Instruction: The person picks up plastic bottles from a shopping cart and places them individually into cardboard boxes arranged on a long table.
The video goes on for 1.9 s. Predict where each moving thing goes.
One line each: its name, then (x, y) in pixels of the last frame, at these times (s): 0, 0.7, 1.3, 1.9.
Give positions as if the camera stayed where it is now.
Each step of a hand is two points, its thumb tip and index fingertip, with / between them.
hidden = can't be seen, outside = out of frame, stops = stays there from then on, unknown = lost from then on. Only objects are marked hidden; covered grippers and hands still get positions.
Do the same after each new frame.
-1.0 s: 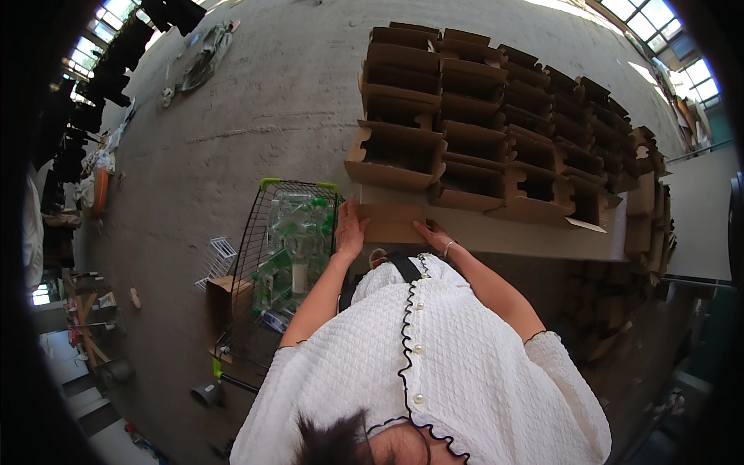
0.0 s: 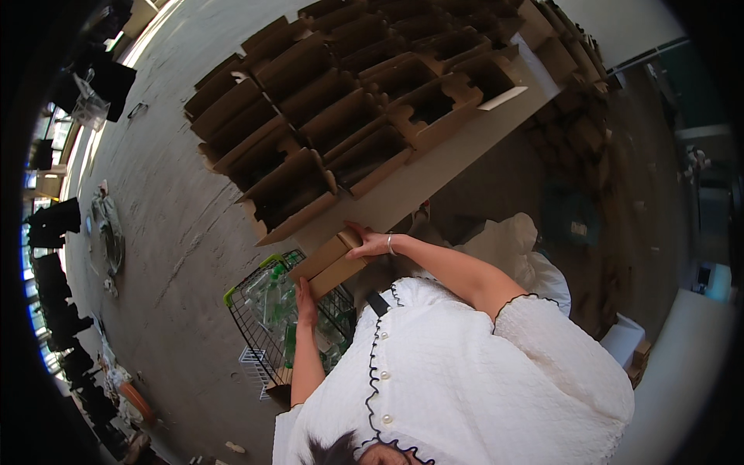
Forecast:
closed brown cardboard box: (329, 264) (491, 174) (555, 140) (562, 84)
left hand: (300, 278)/(305, 271) (476, 170)/(441, 156) (551, 127)/(528, 108) (527, 91)/(523, 92)
right hand: (347, 258)/(346, 222) (525, 179)/(500, 163) (576, 160)/(557, 154) (587, 98)/(576, 93)

